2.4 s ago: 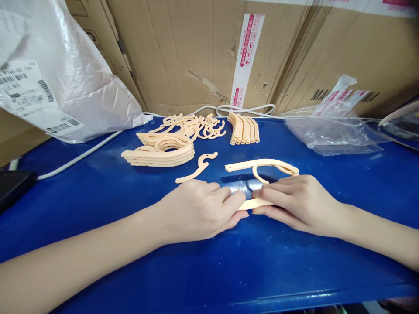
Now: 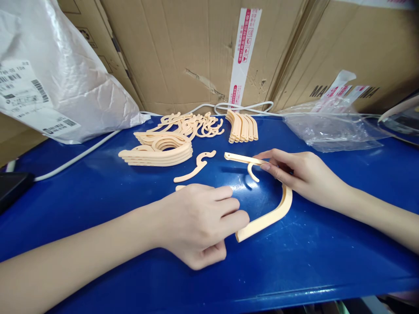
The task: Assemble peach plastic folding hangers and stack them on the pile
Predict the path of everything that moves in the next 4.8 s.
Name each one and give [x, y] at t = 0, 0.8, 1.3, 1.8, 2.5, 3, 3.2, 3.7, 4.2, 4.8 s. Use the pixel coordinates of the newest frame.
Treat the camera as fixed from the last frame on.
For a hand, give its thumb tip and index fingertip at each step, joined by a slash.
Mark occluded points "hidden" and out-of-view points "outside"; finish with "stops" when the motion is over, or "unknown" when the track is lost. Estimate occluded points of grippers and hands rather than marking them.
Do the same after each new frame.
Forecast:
small peach plastic hook clip: hidden [236, 194] [234, 194] [237, 186] [237, 188] [240, 194] [242, 197] [243, 200] [245, 202] [252, 207]
left hand: [222, 230]/[223, 233] [238, 211]/[242, 206] [238, 213]/[239, 202] [218, 198]/[244, 195] [241, 225]/[244, 199] [234, 219]/[245, 204] [233, 217]/[247, 208] [235, 221]/[248, 210] [235, 220]/[247, 213] [234, 212]/[246, 209]
right hand: [263, 167]/[255, 161] [262, 165]/[255, 160] [262, 165]/[255, 161] [263, 166]/[256, 160] [264, 165]/[256, 159] [261, 167]/[255, 158] [261, 168]/[255, 159] [261, 170]/[253, 160] [260, 173]/[253, 163] [261, 177]/[253, 168]

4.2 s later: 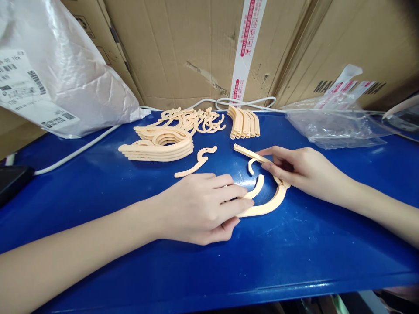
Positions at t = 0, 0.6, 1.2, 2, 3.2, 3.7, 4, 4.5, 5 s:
peach plastic folding hanger: [264, 184] [263, 185] [259, 192] [260, 202] [260, 234] [253, 229] [244, 222] [238, 217] [226, 187]
small peach plastic hook clip: [247, 196] [255, 201] [247, 194] [243, 187] [254, 205] [252, 197] [249, 192] [248, 192] [235, 173]
small peach plastic hook clip: [199, 162] [199, 162] [199, 162] [199, 162] [199, 162] [202, 164] [205, 166] [212, 163] [296, 142]
left hand: [237, 214]/[250, 207] [237, 206]/[248, 203] [230, 194]/[236, 195] [231, 197]/[246, 200] [239, 221]/[243, 228] [240, 219]/[242, 224] [236, 217]/[239, 218] [240, 206]/[241, 210] [222, 175]/[232, 179]
right hand: [263, 168]/[255, 158] [264, 172]/[255, 163] [263, 187]/[253, 175] [268, 176]/[254, 169] [227, 181]/[209, 177] [220, 161]/[212, 159] [233, 158]/[225, 153] [231, 158]/[232, 159] [302, 114]/[294, 116]

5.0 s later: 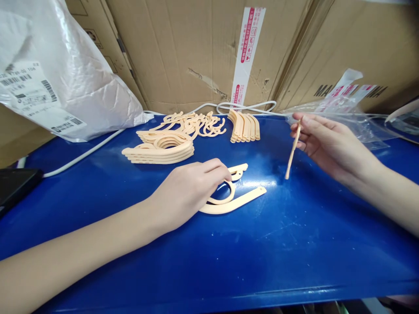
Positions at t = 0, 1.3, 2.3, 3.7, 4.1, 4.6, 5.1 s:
peach plastic folding hanger: [224, 191] [215, 177] [218, 173] [218, 177] stops
small peach plastic hook clip: [294, 147] [274, 162] [263, 173] [259, 179] [258, 179] [256, 182] [255, 184]
left hand: [221, 179]/[230, 184] [233, 194]/[227, 193] [238, 185]/[233, 186] [236, 186]/[233, 192] [236, 186]/[239, 182] [237, 187]/[238, 184] [236, 188]/[235, 190]
right hand: [298, 120]/[291, 122] [266, 164]/[258, 161] [253, 183]/[248, 179] [253, 185]/[260, 188] [253, 185]/[261, 187] [257, 181]/[262, 184] [253, 182]/[257, 178]

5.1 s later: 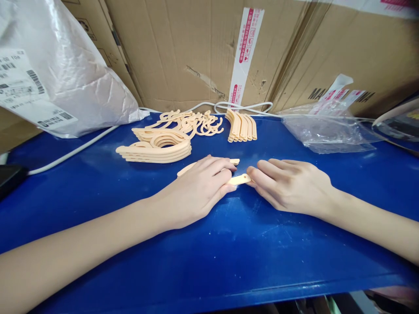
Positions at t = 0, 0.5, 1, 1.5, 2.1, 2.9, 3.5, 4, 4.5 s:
peach plastic folding hanger: [215, 178] [215, 178] [216, 179] [218, 180] [216, 186] [218, 185] [219, 189] [225, 183] [236, 183]
small peach plastic hook clip: [253, 182] [260, 182] [262, 184] [264, 187] [273, 206] [245, 187] [233, 200] hidden hidden
left hand: [234, 186]/[232, 189] [234, 187]/[231, 191] [234, 189]/[231, 191] [236, 192]/[232, 195] [218, 178]/[228, 177] [220, 176]/[223, 171] [218, 173]/[220, 170] [223, 175]/[222, 172] [208, 174]/[228, 173]
right hand: [251, 181]/[254, 177] [252, 184]/[246, 176] [248, 188]/[246, 180] [251, 189]/[249, 185] [265, 209]/[265, 211] [259, 206]/[252, 201] [258, 215]/[246, 213] [260, 198]/[238, 196] [265, 175]/[244, 175]

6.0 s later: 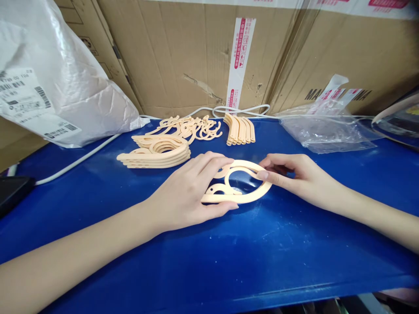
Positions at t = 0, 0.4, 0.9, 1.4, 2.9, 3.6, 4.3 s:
peach plastic folding hanger: [237, 182] [239, 180] [238, 179] [236, 172] [155, 143] stops
small peach plastic hook clip: [226, 189] [226, 189] [225, 186] [223, 181] hidden hidden hidden
left hand: [236, 203]/[236, 166] [238, 206]/[235, 161] [237, 207]/[235, 160] [231, 189]/[237, 148] [156, 148]/[154, 128] [157, 151]/[156, 129] [156, 154]/[156, 127]
right hand: [257, 176]/[258, 179] [261, 175]/[262, 187] [262, 175]/[263, 186] [267, 167]/[272, 185] [257, 189]/[243, 169] stops

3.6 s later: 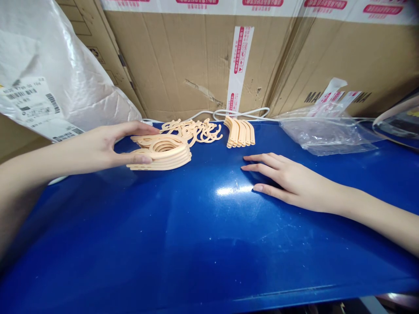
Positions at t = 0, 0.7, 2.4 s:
right hand: [256, 190]/[242, 171] [256, 190]/[241, 171] [187, 162]/[192, 155]

